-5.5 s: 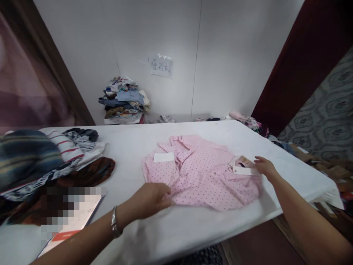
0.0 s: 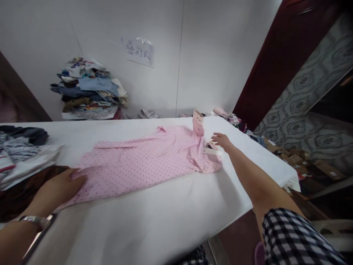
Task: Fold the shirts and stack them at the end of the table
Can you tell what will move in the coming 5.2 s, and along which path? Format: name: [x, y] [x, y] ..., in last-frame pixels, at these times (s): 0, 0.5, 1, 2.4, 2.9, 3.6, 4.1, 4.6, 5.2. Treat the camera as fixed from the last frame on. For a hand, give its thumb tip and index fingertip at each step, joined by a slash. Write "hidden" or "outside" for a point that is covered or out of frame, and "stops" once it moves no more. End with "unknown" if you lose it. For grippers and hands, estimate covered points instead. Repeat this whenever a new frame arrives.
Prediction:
pink polka-dot shirt: [149, 163] [149, 164] [146, 163] [149, 163] [152, 164] [163, 162] [174, 161] [165, 161] [155, 161]
right hand: [212, 136]/[211, 134] [219, 149]/[217, 148] [214, 167]/[212, 162] [219, 155]/[218, 158] [220, 157]/[219, 160] [215, 165]/[214, 168] [217, 165]/[213, 167] [217, 164]/[215, 167] [214, 161]/[217, 152]

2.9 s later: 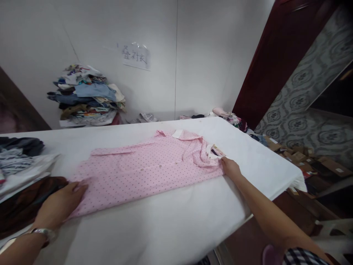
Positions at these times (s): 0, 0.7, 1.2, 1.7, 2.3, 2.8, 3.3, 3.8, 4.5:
pink polka-dot shirt: [152, 169] [163, 166] [174, 166] [165, 167] [153, 168] [156, 168] [157, 168] [153, 167] [166, 171]
right hand: [222, 159]/[220, 162] [216, 167]/[216, 171] [218, 168]/[215, 170] [218, 167]/[217, 169] [215, 164]/[218, 154] [220, 163]/[217, 160] [225, 163]/[221, 159] [220, 161]/[225, 161] [228, 160]/[229, 153]

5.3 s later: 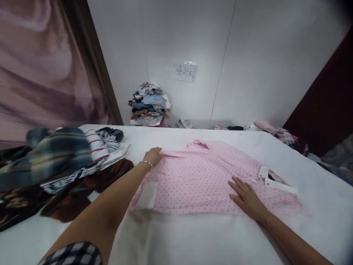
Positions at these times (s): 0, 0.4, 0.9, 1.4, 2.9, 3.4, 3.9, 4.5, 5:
pink polka-dot shirt: [204, 179] [202, 183] [200, 185] [203, 181] [199, 183] [194, 184] [195, 185] [195, 188] [195, 185]
left hand: [164, 154]/[163, 150] [167, 157]/[169, 159] [172, 165]/[173, 160] [164, 149]/[166, 149] [156, 175]/[159, 177] unknown
right hand: [232, 197]/[229, 183] [211, 144]/[209, 143] [195, 139]/[194, 138] [235, 117]/[234, 115] [246, 199]/[236, 191] [243, 155]/[248, 151] [257, 165]/[262, 157] [256, 157]/[255, 157] unknown

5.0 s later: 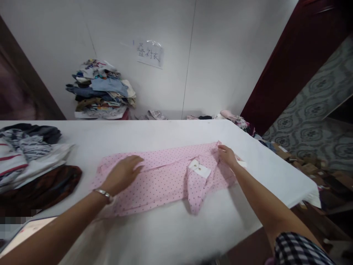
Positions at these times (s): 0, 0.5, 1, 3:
left hand: [142, 165]/[144, 161] [192, 193]/[201, 191] [177, 213]/[174, 214] [119, 154]/[115, 154]

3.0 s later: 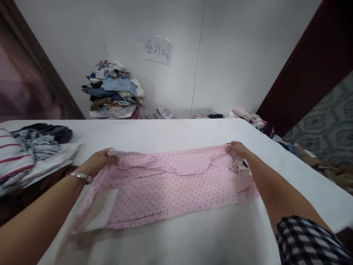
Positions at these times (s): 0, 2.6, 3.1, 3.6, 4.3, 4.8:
pink polka-dot shirt: [171, 184] [175, 181] [185, 180] [201, 182] [211, 178] [183, 187]
left hand: [121, 157]/[117, 156] [111, 171]/[108, 167] unknown
right hand: [227, 147]/[227, 148] [196, 167]/[196, 160] [189, 180]/[189, 170] [203, 170]/[201, 162] [188, 186]/[186, 169] [178, 204]/[172, 190]

